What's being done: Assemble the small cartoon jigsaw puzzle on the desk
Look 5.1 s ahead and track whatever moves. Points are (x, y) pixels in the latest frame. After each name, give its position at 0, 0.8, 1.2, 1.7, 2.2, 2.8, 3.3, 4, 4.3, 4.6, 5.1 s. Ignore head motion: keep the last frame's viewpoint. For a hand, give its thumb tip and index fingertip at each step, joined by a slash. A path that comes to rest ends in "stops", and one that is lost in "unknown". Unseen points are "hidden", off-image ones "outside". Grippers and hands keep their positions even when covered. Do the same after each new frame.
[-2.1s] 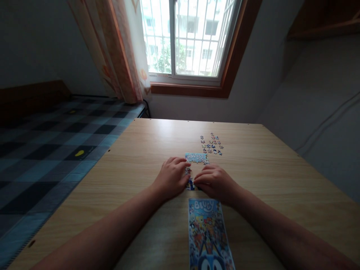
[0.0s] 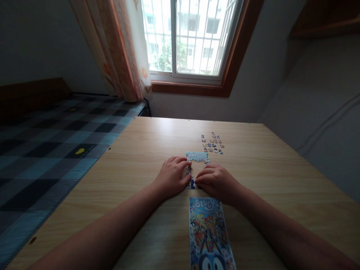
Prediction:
white and blue jigsaw piece: (194, 180) (193, 181) (193, 181) (192, 180) (192, 180) (192, 182) (192, 182) (196, 181) (196, 181) (197, 175) (200, 170)
left hand: (190, 176)/(192, 166) (191, 176)/(192, 164) (189, 176)/(192, 164) (189, 176)/(192, 164) (189, 176)/(192, 164) (190, 176)/(192, 164) (189, 175)/(193, 173) (192, 181)/(193, 181) (193, 181)/(193, 181) (193, 174)/(193, 175) (199, 172)/(198, 174)
right hand: (197, 184)/(195, 187) (203, 178)/(199, 182) (197, 183)/(196, 181) (196, 182)/(196, 183) (198, 181)/(196, 182) (199, 182)/(197, 183) (198, 183)/(197, 182) (202, 184)/(202, 184) (202, 183)/(201, 186) (204, 177)/(203, 179) (201, 171)/(202, 173)

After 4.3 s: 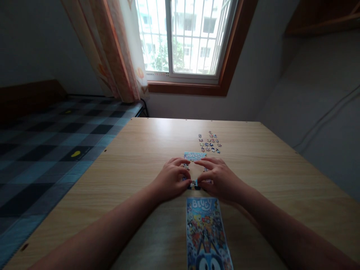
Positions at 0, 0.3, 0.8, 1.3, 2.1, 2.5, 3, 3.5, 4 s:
white and blue jigsaw piece: (193, 181) (194, 176) (196, 170) (195, 174) (200, 173) (202, 182) stops
left hand: (190, 181)/(191, 182) (190, 174)/(190, 176) (195, 172)/(194, 174) (196, 174)/(197, 180) (193, 173)/(195, 176) (196, 187)/(198, 185) stops
right hand: (200, 184)/(199, 186) (201, 178)/(200, 180) (198, 171)/(198, 173) (198, 173)/(195, 174) (205, 175)/(203, 177) (207, 182)/(205, 186) (207, 184)/(204, 189) (206, 183)/(204, 188) (206, 184)/(200, 189)

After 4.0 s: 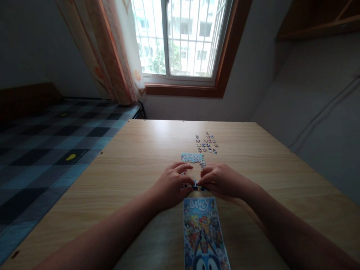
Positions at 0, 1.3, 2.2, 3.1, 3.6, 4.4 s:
dark blue jigsaw piece: (210, 151) (210, 151) (212, 157) (214, 165) (216, 169) (211, 170)
left hand: (191, 189)/(195, 187) (183, 175)/(184, 162) (181, 168)/(179, 157) (180, 167)/(179, 156) (180, 168)/(181, 157) (181, 169)/(182, 158)
right hand: (203, 185)/(197, 190) (227, 147)/(224, 147) (212, 160)/(211, 159) (218, 168)/(216, 168) (220, 172)/(220, 172) (211, 170)/(213, 170)

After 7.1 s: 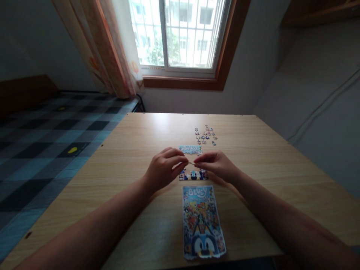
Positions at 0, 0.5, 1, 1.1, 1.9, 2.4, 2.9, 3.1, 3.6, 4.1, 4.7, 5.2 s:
dark blue jigsaw piece: (191, 163) (189, 173) stops
left hand: (187, 163)/(188, 162) (183, 163)/(182, 148) (183, 167)/(182, 151) (183, 167)/(182, 151) (187, 169)/(184, 151) (187, 170)/(183, 151) unknown
right hand: (195, 167)/(193, 163) (192, 173)/(186, 177) (193, 174)/(188, 180) (193, 174)/(188, 180) (211, 153)/(207, 155) (195, 168)/(192, 145) (194, 170)/(189, 150) (193, 169)/(189, 150) (226, 138)/(230, 129) (223, 142)/(222, 133) (219, 133)/(214, 129) (216, 132)/(210, 128)

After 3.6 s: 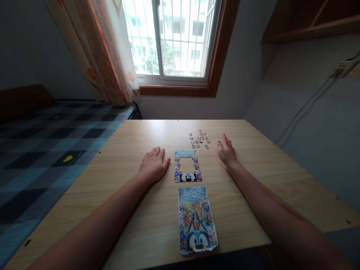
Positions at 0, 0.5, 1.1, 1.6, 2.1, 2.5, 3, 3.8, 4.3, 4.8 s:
dark multicolored jigsaw piece: (205, 134) (205, 134) (205, 134) (205, 134) (205, 134) (205, 134) (204, 134) (212, 134) (215, 130) (212, 136)
left hand: (169, 158)/(164, 150) (167, 156)/(159, 147) (165, 147)/(157, 141) stops
right hand: (219, 141)/(222, 133) (216, 145)/(215, 137) (212, 137)/(208, 133) (210, 137)/(204, 132) (211, 136)/(205, 130) (211, 136)/(204, 132) (211, 137)/(205, 135) (213, 135)/(213, 136) (215, 131)/(216, 132) (212, 137)/(213, 137)

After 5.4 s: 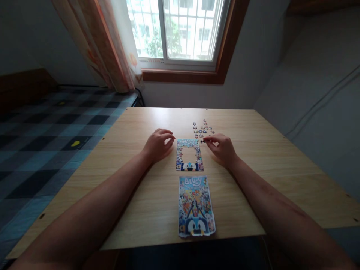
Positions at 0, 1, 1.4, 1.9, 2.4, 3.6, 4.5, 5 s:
dark multicolored jigsaw piece: (201, 140) (190, 154) (188, 157) (188, 160) stops
left hand: (173, 139)/(175, 141) (187, 155)/(187, 156) (186, 158)/(186, 161) (184, 161)/(185, 163) (186, 162)/(186, 162) (186, 164)/(180, 164) (177, 146)/(178, 138) (179, 150)/(177, 140)
right hand: (206, 141)/(202, 141) (193, 154)/(190, 153) (193, 158)/(189, 158) (191, 161)/(189, 163) (191, 162)/(189, 165) (193, 162)/(187, 167) (203, 152)/(198, 149) (201, 153)/(198, 151)

